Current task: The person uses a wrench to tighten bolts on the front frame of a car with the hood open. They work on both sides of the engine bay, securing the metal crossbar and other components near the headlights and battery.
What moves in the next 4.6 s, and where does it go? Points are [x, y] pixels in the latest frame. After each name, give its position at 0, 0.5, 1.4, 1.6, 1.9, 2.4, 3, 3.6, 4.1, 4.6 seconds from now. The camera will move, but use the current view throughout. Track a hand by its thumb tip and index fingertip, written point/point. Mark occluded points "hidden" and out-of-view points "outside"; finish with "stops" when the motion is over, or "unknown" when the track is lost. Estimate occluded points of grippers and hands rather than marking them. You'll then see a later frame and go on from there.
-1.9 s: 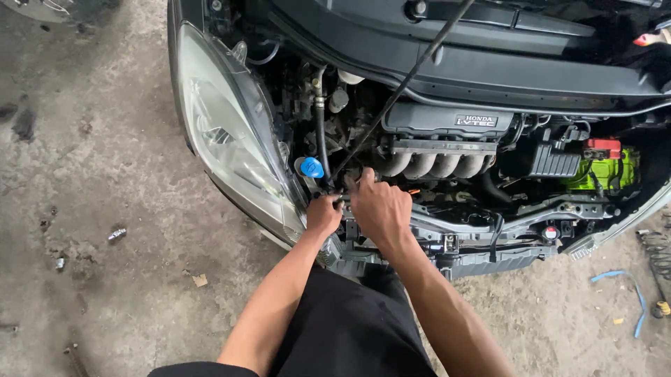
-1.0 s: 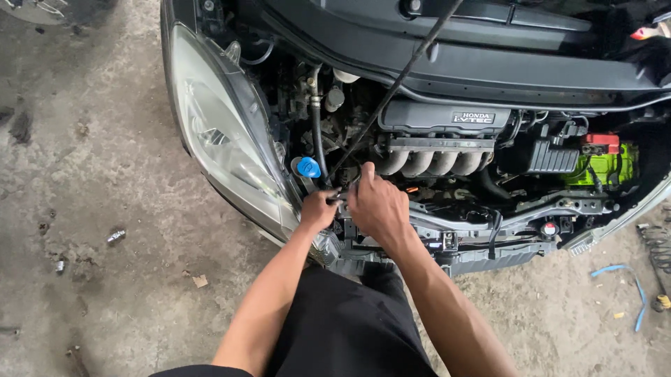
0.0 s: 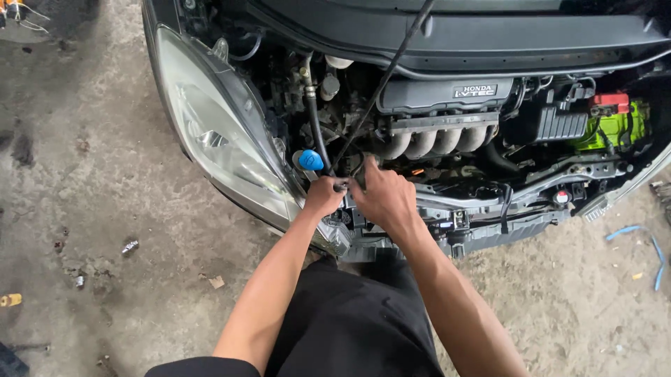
green-handled screwdriver: [351, 186] [373, 211] [367, 239] [366, 235] [353, 220] [342, 213] [346, 210] [348, 215] [348, 218] [370, 239]
left hand: [345, 190]/[349, 180] [359, 202]/[355, 192] [349, 235]/[345, 214] [349, 231]/[345, 214] [346, 219]/[347, 212] [339, 230]/[342, 219] [335, 237]/[340, 214] [337, 224]/[340, 219] [339, 219]/[339, 212] [348, 225]/[348, 217]
right hand: [350, 179]/[369, 165] [361, 215]/[371, 207] [357, 243]/[364, 232] [356, 233]/[362, 227] [348, 222]/[361, 212] [348, 224]/[355, 206] [342, 214]/[355, 202] [347, 217]/[361, 201] [346, 222]/[367, 206] [369, 244]/[384, 239]

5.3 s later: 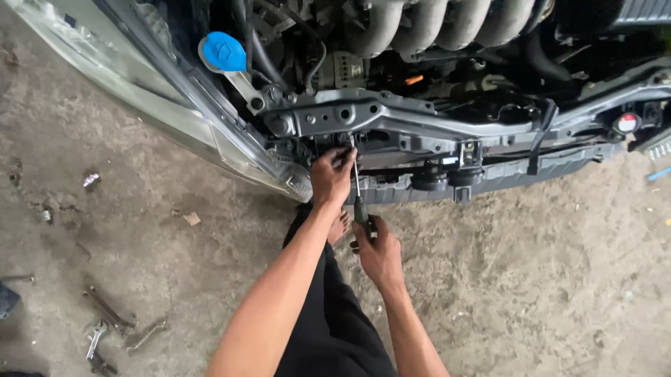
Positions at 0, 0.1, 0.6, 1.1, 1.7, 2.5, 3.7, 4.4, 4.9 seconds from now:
green-handled screwdriver: [360, 203] [358, 202] [356, 201] [356, 204] [360, 203] [351, 208] [335, 208] stops
left hand: [356, 148]/[350, 150] [353, 149]/[348, 148] [351, 151]/[350, 152] [353, 151]/[351, 151] [354, 152]/[351, 150] [348, 162]/[345, 157] [330, 162]/[325, 157] [330, 165]/[325, 160] [327, 169]/[325, 164]
right hand: [353, 222]/[362, 218] [353, 221]/[359, 217] [353, 222]/[357, 218] [374, 221]/[359, 220] [371, 217]/[361, 221] [371, 222]/[354, 224] [344, 218]/[335, 223] [339, 222]/[337, 228] [347, 219]/[329, 224]

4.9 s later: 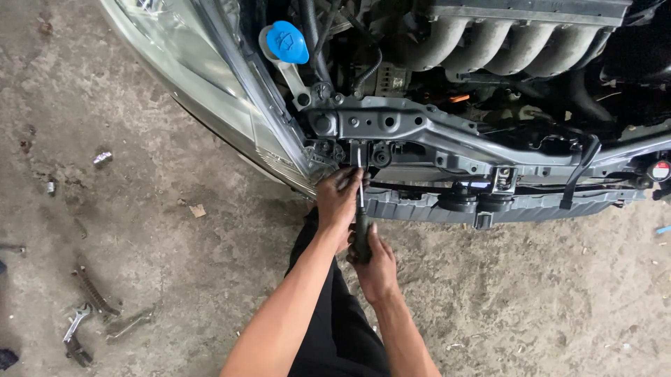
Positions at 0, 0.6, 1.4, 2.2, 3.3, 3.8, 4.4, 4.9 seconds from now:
green-handled screwdriver: [361, 215] [353, 213] [346, 213] [343, 213] [371, 234] [358, 224] hidden outside
left hand: [362, 172]/[359, 168] [353, 168]/[352, 165] [351, 170]/[344, 165] [351, 170]/[342, 162] [352, 182]/[344, 176] [288, 203]/[286, 171] outside outside
right hand: [374, 227]/[353, 230] [359, 229]/[355, 229] [345, 231]/[346, 235] [342, 228]/[343, 232] [376, 247]/[371, 253] [372, 240]/[394, 226] unknown

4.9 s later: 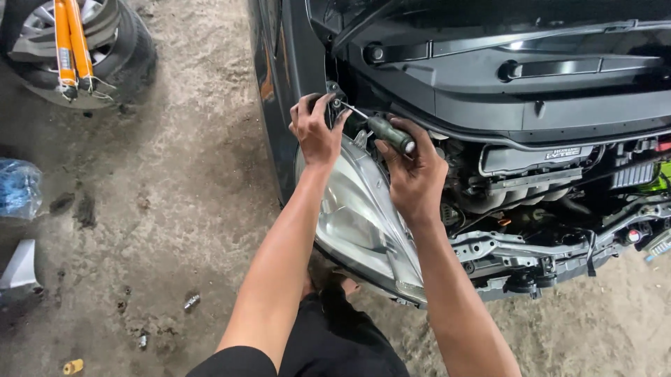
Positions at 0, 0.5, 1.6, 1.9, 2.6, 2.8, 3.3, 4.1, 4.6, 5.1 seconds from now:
green-handled screwdriver: [380, 126] [375, 103] [353, 71] [348, 80] [347, 83] [350, 80] [352, 83] [360, 78] [352, 61] [354, 65]
left hand: [350, 114]/[333, 96] [341, 102]/[336, 97] [336, 92]/[336, 84] [336, 98]/[338, 83] [336, 95]/[338, 85] [337, 98]/[338, 85] [335, 99]/[337, 87] [336, 94]/[335, 88] [335, 89]/[321, 68] [334, 90]/[331, 75]
right hand: [379, 138]/[394, 120] [381, 101]/[393, 81] [346, 41]/[351, 16] [330, 50]/[348, 24] [333, 63]/[347, 44] [355, 50]/[353, 26] [347, 63]/[354, 42] [359, 54]/[381, 15] [365, 71]/[378, 42] [360, 39]/outside

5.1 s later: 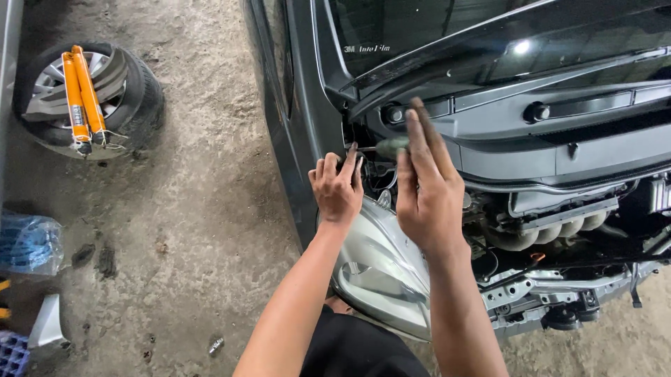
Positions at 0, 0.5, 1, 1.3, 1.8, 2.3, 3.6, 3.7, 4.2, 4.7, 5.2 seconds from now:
green-handled screwdriver: [386, 149] [382, 139] [381, 142] [388, 139] [391, 140] [390, 146] [385, 148] [383, 146] [382, 143] [389, 142] [380, 203]
right hand: [401, 147]/[405, 112] [381, 133]/[388, 108] [402, 127]/[396, 94] [404, 132]/[417, 96] [420, 129]/[429, 90] [404, 137]/[425, 109] [394, 152]/[408, 127] [397, 148]/[407, 118] [389, 136]/[402, 113] [396, 107]/[448, 165] [364, 199]/[375, 242]

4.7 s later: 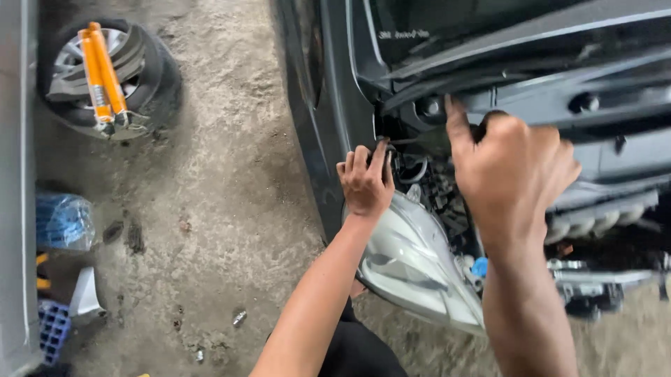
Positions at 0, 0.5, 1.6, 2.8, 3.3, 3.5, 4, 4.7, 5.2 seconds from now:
green-handled screwdriver: [428, 137] [413, 198] outside outside outside stops
left hand: [387, 153]/[384, 139] [390, 159]/[388, 143] outside outside [655, 164]/[654, 164] outside outside [669, 190]/outside [659, 191]/outside
right hand: [442, 104]/[495, 168] [402, 199]/[410, 240] outside outside outside outside outside outside outside

